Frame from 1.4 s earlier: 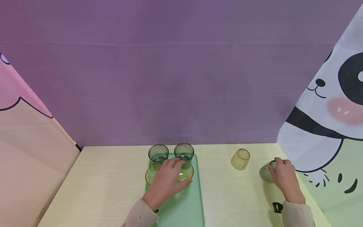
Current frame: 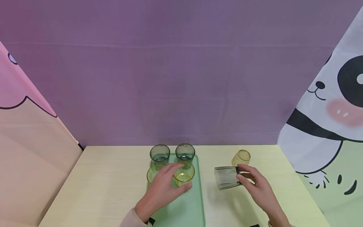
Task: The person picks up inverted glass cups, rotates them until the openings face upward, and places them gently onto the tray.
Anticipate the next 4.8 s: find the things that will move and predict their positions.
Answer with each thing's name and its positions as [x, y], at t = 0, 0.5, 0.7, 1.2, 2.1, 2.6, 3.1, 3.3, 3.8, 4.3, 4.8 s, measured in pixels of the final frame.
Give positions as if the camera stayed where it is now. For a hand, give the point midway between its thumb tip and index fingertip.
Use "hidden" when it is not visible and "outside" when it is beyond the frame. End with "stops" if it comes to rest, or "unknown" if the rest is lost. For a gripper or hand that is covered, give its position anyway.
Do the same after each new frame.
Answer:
dark green glass cup: [227, 177] [215, 180] [208, 182] [200, 182] [188, 184] [170, 191] [157, 198] [155, 200] stops
left hand: [183, 173] [184, 174] [185, 176] [187, 178] [181, 182] [171, 189] [161, 197] [159, 199] [158, 200] [158, 200] [158, 196]
right hand: [231, 169] [219, 173] [214, 174] [206, 175] [204, 175] [207, 173] [213, 168] [215, 166] [226, 160] [232, 157] [234, 154]

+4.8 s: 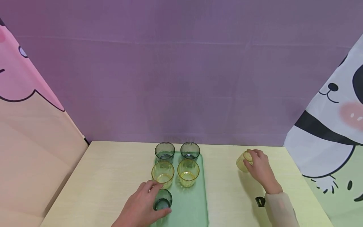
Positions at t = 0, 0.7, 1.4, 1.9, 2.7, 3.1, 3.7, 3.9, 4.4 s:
yellow glass cup: [245, 161] [245, 162] [241, 166] [233, 171] [209, 181] [199, 186] [196, 187] [196, 188] [192, 191]
left hand: [163, 194] [164, 193] [166, 189] [169, 185] [173, 183] [180, 183] [183, 184] stops
right hand: [240, 155] [239, 153] [237, 156] [231, 162] [214, 171] [204, 176] [201, 178] [201, 178] [203, 176]

